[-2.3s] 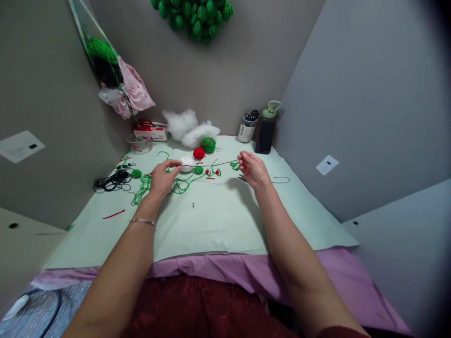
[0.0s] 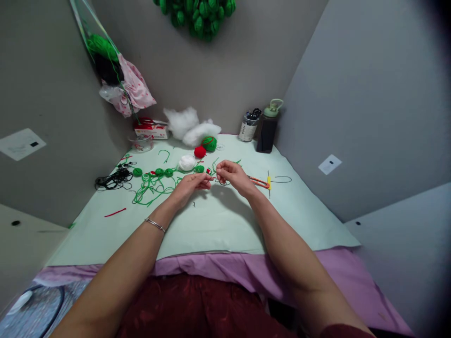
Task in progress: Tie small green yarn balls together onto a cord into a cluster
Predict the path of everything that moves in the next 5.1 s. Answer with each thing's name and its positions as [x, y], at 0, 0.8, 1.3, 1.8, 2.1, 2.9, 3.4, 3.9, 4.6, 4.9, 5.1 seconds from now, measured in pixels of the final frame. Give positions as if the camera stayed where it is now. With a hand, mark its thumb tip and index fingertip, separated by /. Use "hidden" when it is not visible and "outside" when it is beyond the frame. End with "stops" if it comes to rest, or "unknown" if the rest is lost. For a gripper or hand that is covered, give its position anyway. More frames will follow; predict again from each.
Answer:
needle with black thread: [219, 180] [203, 185] [216, 184] [216, 183] [218, 178] [214, 180] [211, 174] [213, 172] [229, 187] [252, 169] [255, 182]
left hand: [209, 173]/[212, 179] [202, 170]/[203, 172] [209, 180]/[205, 182] [203, 172]/[194, 172] [207, 176]/[206, 178] [213, 184]/[213, 189] [207, 176]/[200, 180] [193, 164]/[186, 164] [202, 190]/[204, 192] [197, 195]/[199, 199] [204, 172]/[205, 170]
right hand: [215, 169]/[218, 171] [203, 184]/[204, 187] [211, 174]/[213, 177] [211, 173]/[213, 177] [217, 168]/[218, 171] [214, 173]/[213, 177] [211, 174]/[210, 180] [216, 171]/[215, 176] [256, 135]/[254, 139] [282, 137]/[282, 141] [265, 147]/[265, 150]

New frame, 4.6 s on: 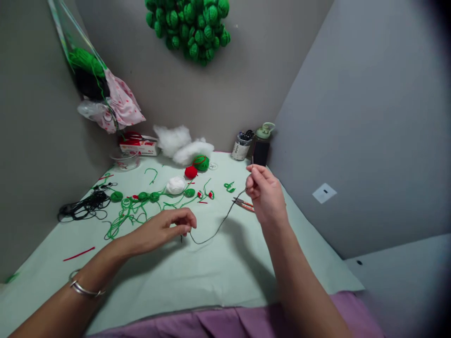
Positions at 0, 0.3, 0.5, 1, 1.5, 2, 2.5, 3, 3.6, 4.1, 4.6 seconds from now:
needle with black thread: [221, 226] [246, 197] [249, 212] [236, 211] [213, 220] [211, 224] [211, 220] [209, 222] stops
small green yarn ball: [190, 192] [190, 192] [188, 193] [201, 190] [197, 197] [202, 204] [210, 193] [203, 200] [206, 204] [202, 202] [207, 206]
left hand: [190, 227]/[192, 229] [183, 234]/[185, 237] [193, 201]/[194, 199] [203, 193]/[206, 184] [196, 196]/[199, 195] [205, 205]/[204, 204] [176, 181]/[170, 199] [204, 204]/[205, 198] [209, 213]/[206, 205] [204, 205]/[203, 200] [213, 215]/[208, 207]
right hand: [252, 168]/[248, 170] [276, 167]/[276, 170] [259, 175]/[258, 177] [232, 188]/[231, 191] [209, 210]/[204, 212] [208, 212]/[209, 216] [213, 205]/[217, 207] [208, 212]/[207, 210] [208, 215]/[210, 213] [213, 215]/[210, 212] [208, 216]/[211, 212]

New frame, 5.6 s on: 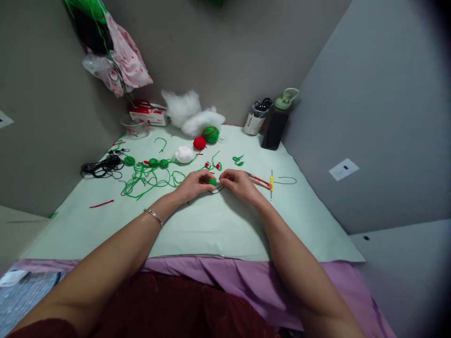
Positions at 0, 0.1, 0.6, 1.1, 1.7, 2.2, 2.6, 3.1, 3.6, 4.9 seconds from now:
needle with black thread: [218, 190] [218, 190] [218, 190] [218, 190] [229, 180] [229, 185] [222, 193] [226, 191] [226, 193] [228, 190]
small green yarn ball: [213, 182] [213, 184] [213, 186] [213, 169] [214, 168] [214, 169] [210, 167] [213, 167] [217, 175] [213, 176]
left hand: [217, 189]/[215, 182] [218, 191]/[216, 184] [217, 193]/[217, 185] [214, 174]/[214, 166] [212, 166]/[212, 166] [211, 166]/[210, 168] [211, 168]/[208, 163] [215, 173]/[211, 164] [221, 182]/[216, 172] [219, 183]/[216, 174]
right hand: [222, 181]/[220, 183] [223, 181]/[220, 183] [221, 184]/[220, 185] [217, 180]/[216, 179] [227, 166]/[228, 174] [227, 165]/[231, 173] [216, 174]/[218, 172] [221, 174]/[219, 173] [220, 179]/[224, 178] [224, 175]/[223, 176]

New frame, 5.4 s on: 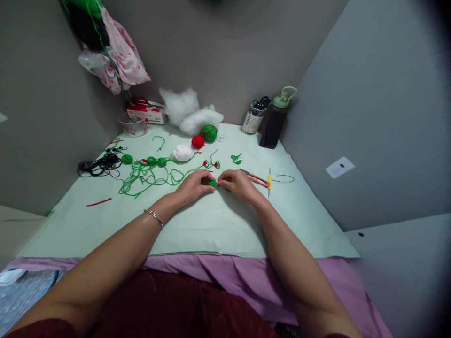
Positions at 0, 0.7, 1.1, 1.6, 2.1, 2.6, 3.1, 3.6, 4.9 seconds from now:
needle with black thread: [221, 187] [223, 188] [240, 174] [231, 176] [228, 185] [230, 190] [223, 187] [214, 188] [219, 186]
small green yarn ball: [213, 184] [216, 182] [214, 182] [206, 170] [210, 170] [215, 177] [213, 170] [206, 161] [206, 164]
left hand: [216, 189]/[214, 183] [219, 189]/[218, 187] [215, 174]/[218, 179] [207, 160]/[211, 168] [209, 166]/[217, 167] [217, 179]/[218, 173] [217, 178]/[214, 167] [208, 166]/[207, 156] [211, 169]/[205, 159]
right hand: [220, 183]/[218, 184] [221, 171]/[222, 174] [272, 144]/[278, 157] [249, 152]/[250, 154] [225, 172]/[222, 177] [230, 166]/[230, 172] [221, 170]/[217, 174] [221, 171]/[213, 171] [214, 172]/[215, 176]

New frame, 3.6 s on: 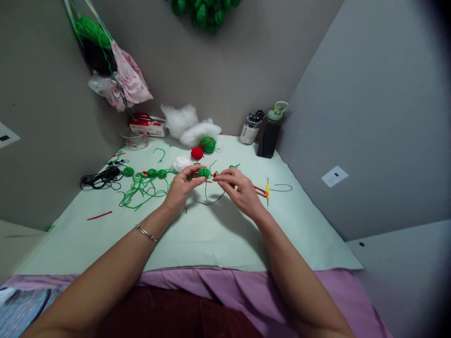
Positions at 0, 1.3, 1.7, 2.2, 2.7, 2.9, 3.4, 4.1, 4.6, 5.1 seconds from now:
needle with black thread: [212, 200] [217, 197] [217, 198] [218, 199] [217, 201] [217, 201] [220, 200] [214, 198] [214, 204] [237, 186]
small green yarn ball: [204, 173] [205, 176] [205, 177] [205, 176] [207, 177] [208, 178] [210, 179] [209, 181] [213, 188] [211, 192]
left hand: [206, 178]/[205, 168] [209, 181]/[204, 171] [209, 182]/[204, 172] [210, 182]/[204, 173] [210, 181]/[205, 176] [211, 181]/[207, 177] [213, 183]/[208, 178] [213, 187]/[210, 178] [216, 195]/[217, 185] [210, 199]/[217, 190]
right hand: [219, 182]/[211, 183] [212, 184]/[213, 188] [213, 184]/[214, 189] [213, 184]/[213, 189] [211, 184]/[213, 188] [212, 184]/[214, 188] [211, 183]/[217, 185] [224, 178]/[224, 182] [219, 183]/[221, 186] [265, 156]/[271, 168]

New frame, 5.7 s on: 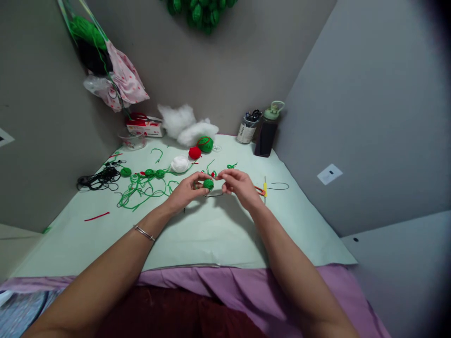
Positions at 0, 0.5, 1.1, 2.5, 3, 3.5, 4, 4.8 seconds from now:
needle with black thread: [218, 194] [214, 196] [217, 200] [213, 197] [213, 197] [211, 196] [209, 196] [203, 197]
small green yarn ball: [209, 184] [206, 184] [209, 186] [203, 180] stops
left hand: [210, 190]/[212, 180] [207, 189]/[208, 180] [209, 190]/[210, 183] [206, 188]/[208, 177] [202, 177]/[206, 170] [204, 177]/[204, 169] stops
right hand: [222, 173]/[221, 175] [210, 184]/[212, 186] [214, 188]/[215, 188] [213, 179]/[209, 186] [224, 174]/[219, 175] [216, 183]/[213, 187] [215, 185]/[214, 189] [208, 184]/[210, 186]

